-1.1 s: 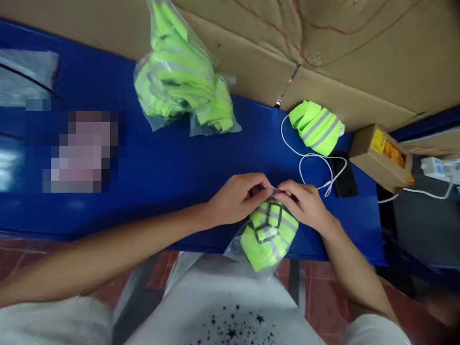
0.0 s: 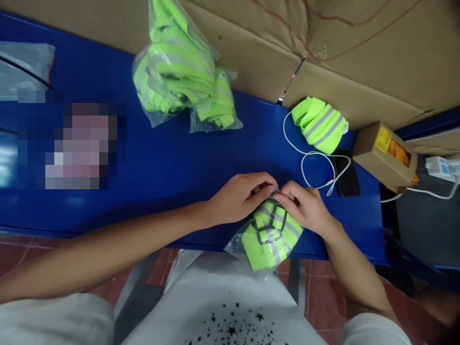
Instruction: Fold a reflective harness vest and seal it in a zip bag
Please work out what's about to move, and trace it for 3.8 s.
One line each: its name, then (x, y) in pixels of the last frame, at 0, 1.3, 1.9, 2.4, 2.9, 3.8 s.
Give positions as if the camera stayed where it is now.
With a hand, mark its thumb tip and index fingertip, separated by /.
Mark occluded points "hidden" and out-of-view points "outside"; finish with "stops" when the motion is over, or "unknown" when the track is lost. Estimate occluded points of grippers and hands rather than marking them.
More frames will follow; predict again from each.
zip bag packed with a neon vest: (268, 235) (250, 137) stops
neon reflective harness vest: (320, 125) (320, 125) (319, 119) (320, 138) (362, 219) (302, 187)
left hand: (275, 188)/(278, 191) (272, 210)/(279, 208) (270, 211)/(269, 211) (266, 181)/(276, 167) (281, 214)/(289, 202) (259, 250)/(274, 236)
right hand: (276, 198)/(285, 203) (267, 180)/(266, 162) (303, 131)/(316, 107) (356, 118)/(347, 108) (417, 163)/(361, 170) (266, 256)/(271, 226)

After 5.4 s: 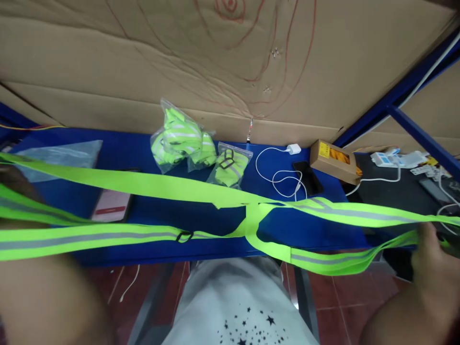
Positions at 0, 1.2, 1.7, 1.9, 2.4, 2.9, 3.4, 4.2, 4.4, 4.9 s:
neon reflective harness vest: hidden (216, 219) (213, 216) (213, 214) (245, 212) (240, 215) (238, 216) (233, 219) (231, 217) (240, 185)

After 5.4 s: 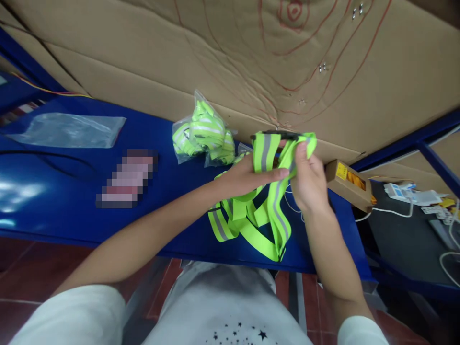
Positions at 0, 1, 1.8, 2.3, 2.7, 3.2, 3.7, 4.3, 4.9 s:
neon reflective harness vest: (264, 196) (246, 211) (258, 200) (252, 205) (277, 192) (261, 198) (261, 199) (257, 197) (262, 185)
left hand: (292, 172)/(291, 156) (275, 205)/(278, 199) (279, 212)/(286, 216) (272, 213)/(279, 210) (285, 226)/(305, 210) (280, 208)/(284, 219) (275, 195)/(285, 197) (266, 196)/(279, 201) (272, 213)/(280, 205)
right hand: (302, 143)/(277, 153) (264, 165)/(264, 157) (272, 158)/(271, 170) (253, 195)/(250, 170) (282, 161)/(288, 143) (266, 165)/(264, 166) (259, 185)/(255, 165) (260, 175)/(259, 162) (272, 159)/(269, 160)

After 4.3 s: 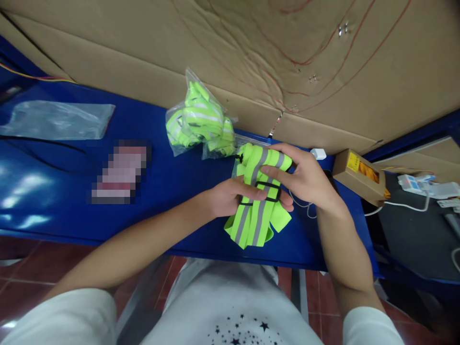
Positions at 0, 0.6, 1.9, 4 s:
neon reflective harness vest: (259, 195) (264, 181) (269, 177) (255, 183)
left hand: (269, 195)/(283, 199) (275, 213)/(285, 203) (279, 215)/(282, 206) (268, 198)/(273, 192)
right hand: (261, 168)/(261, 153) (276, 150)/(272, 151) (269, 160)/(273, 147) (256, 176)/(259, 145)

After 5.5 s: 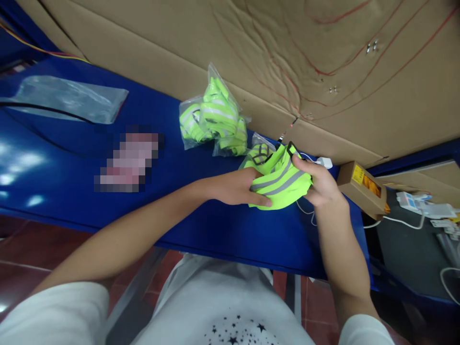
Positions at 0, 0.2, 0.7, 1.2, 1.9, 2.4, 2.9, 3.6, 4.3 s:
neon reflective harness vest: (280, 179) (273, 180) (273, 182) (281, 198) (288, 196) (299, 190) (285, 197) (285, 193) (273, 194)
clear zip bag: (69, 99) (69, 99) (69, 99) (69, 99) (69, 99) (69, 99) (69, 99) (69, 99) (84, 104)
left hand: (276, 207)/(272, 203) (273, 205)/(270, 197) (272, 203)/(277, 189) (286, 223)/(284, 216) (286, 218)/(278, 227) (280, 189)/(272, 172) (289, 205)/(288, 192) (275, 174)/(281, 143) (116, 99)/(84, 106)
right hand: (289, 157)/(275, 164) (279, 157)/(266, 159) (275, 159)/(265, 158) (272, 213)/(276, 181) (298, 191)/(281, 189) (299, 197)/(293, 187) unknown

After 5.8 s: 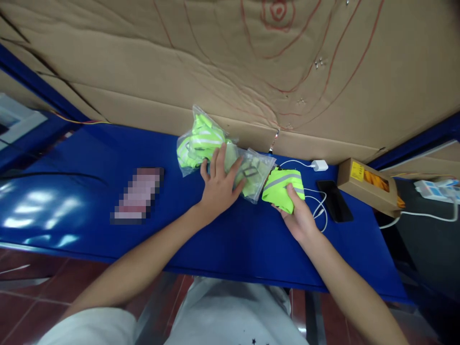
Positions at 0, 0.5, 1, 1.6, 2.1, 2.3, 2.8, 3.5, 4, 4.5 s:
neon reflective harness vest: (283, 189) (284, 187) (279, 191) (285, 193) (275, 215) (274, 217) (269, 217) (263, 208) (227, 203) (212, 211)
clear zip bag: (243, 171) (238, 173) (227, 188) (231, 189) (232, 195) (231, 199) (232, 202) (233, 201) (232, 207) (223, 212)
left hand: (244, 180)/(242, 159) (252, 212)/(260, 182) (251, 220)/(263, 177) (257, 219)/(259, 172) (260, 230)/(268, 185) (259, 233)/(270, 188) (259, 233)/(273, 195) (264, 225)/(271, 190) (264, 217)/(286, 203) (263, 248)/(283, 204)
right hand: (287, 184)/(279, 182) (289, 180)/(282, 180) (277, 187)/(275, 181) (286, 190)/(279, 182) (272, 214)/(268, 200) (271, 216)/(266, 207) (264, 213)/(267, 201) (266, 207)/(269, 194) (258, 213)/(257, 212) (257, 224)/(247, 220)

